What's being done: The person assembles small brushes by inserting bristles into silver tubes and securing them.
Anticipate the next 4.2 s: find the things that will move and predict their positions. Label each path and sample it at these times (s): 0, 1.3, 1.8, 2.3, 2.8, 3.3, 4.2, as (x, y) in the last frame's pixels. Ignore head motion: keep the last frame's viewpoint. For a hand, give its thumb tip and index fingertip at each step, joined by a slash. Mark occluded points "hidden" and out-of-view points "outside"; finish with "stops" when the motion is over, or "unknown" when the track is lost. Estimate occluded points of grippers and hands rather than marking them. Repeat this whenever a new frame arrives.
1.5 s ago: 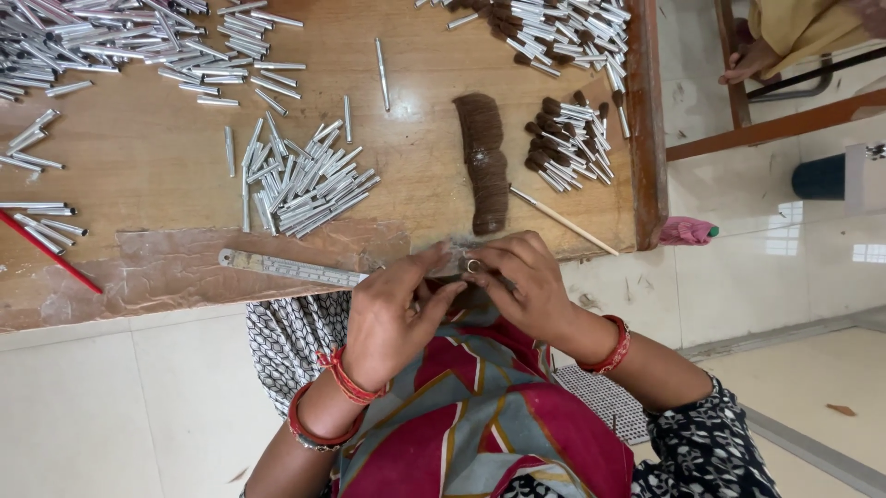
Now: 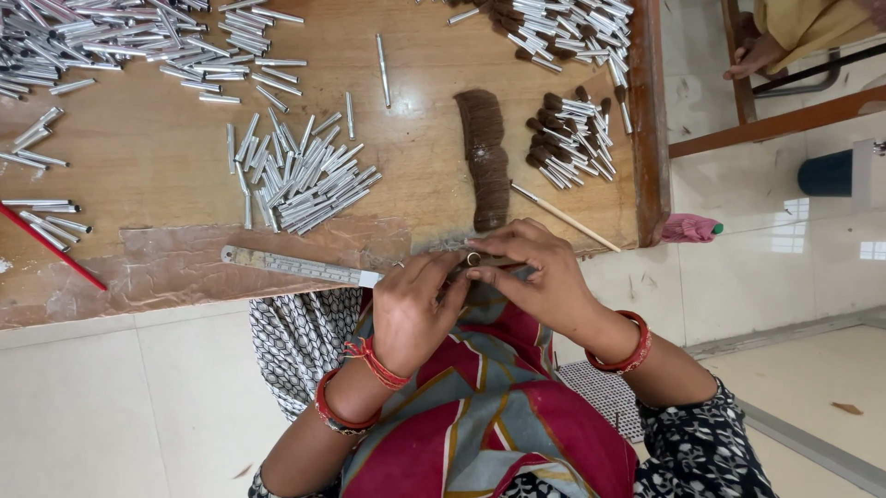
tuft of brown bristles: (472, 257) (475, 308) (476, 315) (477, 318) (497, 311) (487, 308) (482, 312)
left hand: (464, 275)/(457, 256) (474, 315)/(479, 318) (473, 318)/(473, 318) (473, 322)/(479, 321) (349, 189)/(340, 186) (460, 303)/(462, 293) (458, 299)/(453, 296)
right hand: (479, 276)/(473, 243) (499, 319)/(492, 306) (491, 333)/(482, 299) (496, 328)/(485, 314) (515, 314)/(502, 301) (506, 319)/(504, 307) (495, 319)/(489, 305)

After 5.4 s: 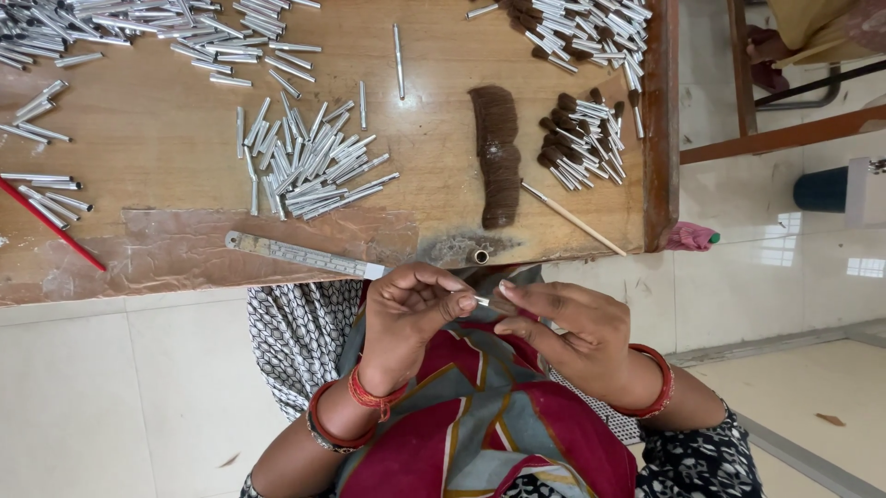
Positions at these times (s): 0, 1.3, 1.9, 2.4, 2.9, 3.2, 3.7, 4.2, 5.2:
wooden-handled brush: (573, 219) (573, 219) (583, 220) (527, 292) (536, 278) (579, 218) stops
silver tube: (479, 300) (486, 300) (443, 260) (447, 258) (444, 253) (472, 274) (486, 281) (492, 283) (419, 286)
left hand: (463, 299)/(453, 285) (469, 302)/(459, 293) (444, 265)/(442, 254) (447, 266)/(444, 255) (448, 270)/(442, 254) (474, 292)/(471, 276) (484, 303)/(480, 292) (488, 304)/(486, 290) (364, 291)/(360, 268)
right hand: (508, 329)/(509, 286) (491, 320)/(497, 289) (576, 232)/(578, 208) (526, 300)/(517, 282) (542, 284)/(535, 270) (563, 237)/(563, 220) (495, 290)/(498, 281) (498, 287)/(503, 281) (439, 302)/(419, 282)

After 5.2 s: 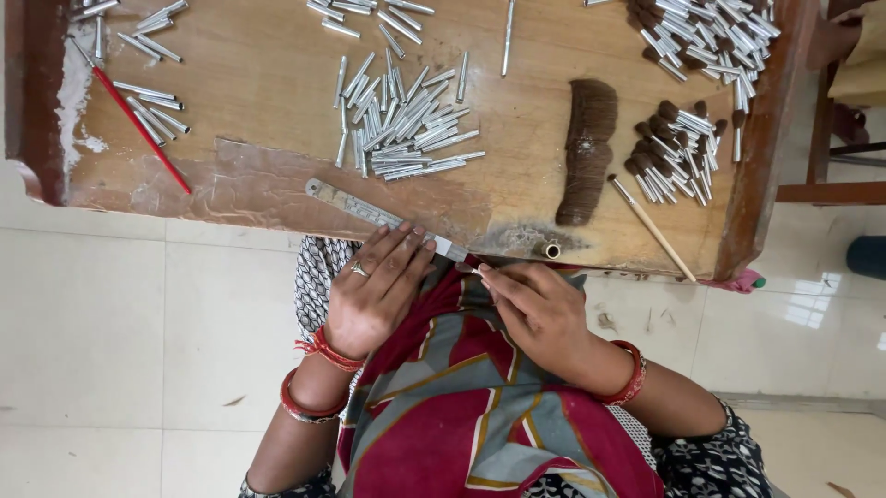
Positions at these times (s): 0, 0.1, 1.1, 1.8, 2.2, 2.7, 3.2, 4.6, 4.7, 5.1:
tuft of brown bristles: hidden hidden hidden (584, 246) (576, 251) (564, 259) (562, 255) (549, 304) (566, 299) (560, 258)
left hand: (425, 266)/(429, 241) (425, 267)/(429, 242) (510, 256)/(513, 236) (575, 226)/(581, 215) (569, 235)/(575, 214) (576, 221)/(587, 199) (530, 224)/(514, 215) (543, 310)/(543, 313) (525, 298)/(524, 294) (548, 271)/(563, 250)
right hand: (493, 292)/(482, 268) (492, 288)/(481, 266) (652, 228)/(654, 208) (607, 265)/(589, 247) (583, 263)/(587, 252) (582, 278)/(574, 265) (584, 278)/(573, 253) (557, 318)/(565, 303) (568, 307)/(576, 296) (573, 271)/(573, 256)

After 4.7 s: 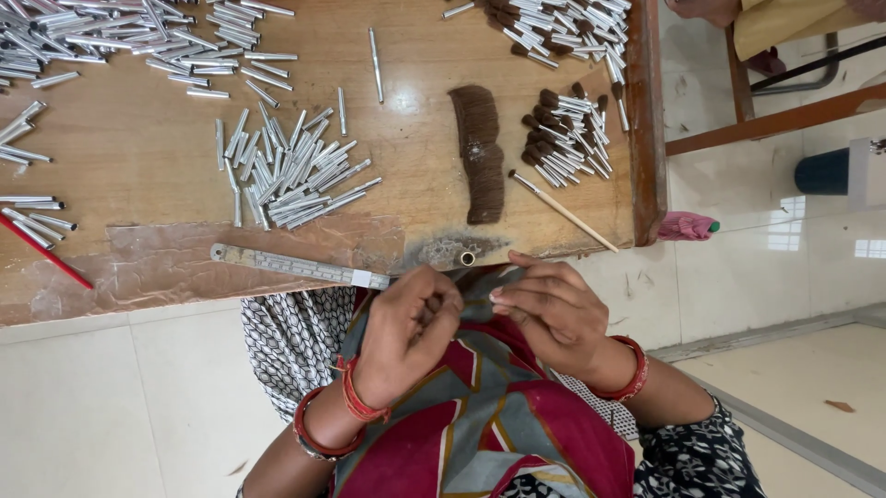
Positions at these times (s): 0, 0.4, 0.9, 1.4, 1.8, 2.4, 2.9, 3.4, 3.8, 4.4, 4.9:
tuft of brown bristles: (487, 300) (481, 259) (479, 264) (477, 268) (476, 258) (474, 261) (474, 259) (470, 261) (466, 260) (474, 292) (470, 290)
left hand: (451, 308)/(449, 304) (467, 277)/(472, 254) (462, 280)/(474, 259) (463, 284)/(453, 221) (458, 281)/(450, 220) (481, 284)/(466, 257) (478, 278)/(463, 259) (462, 277)/(459, 262) (467, 277)/(458, 265) (459, 296)/(480, 301) (464, 301)/(471, 302)
right hand: (494, 307)/(493, 296) (496, 269)/(493, 254) (486, 282)/(482, 250) (485, 290)/(482, 255) (480, 268)/(478, 247) (486, 275)/(478, 247) (486, 273)/(481, 249) (478, 274)/(470, 247) (473, 265)/(470, 250) (494, 297)/(487, 287) (490, 301)/(485, 290)

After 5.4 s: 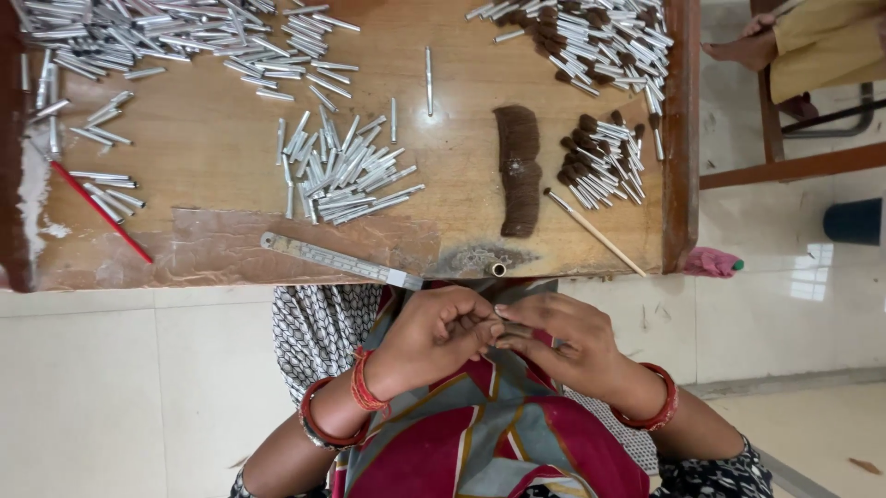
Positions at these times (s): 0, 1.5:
left hand: (498, 330)/(494, 332) (481, 299)/(482, 292)
right hand: (513, 343)/(507, 305) (530, 328)/(529, 316)

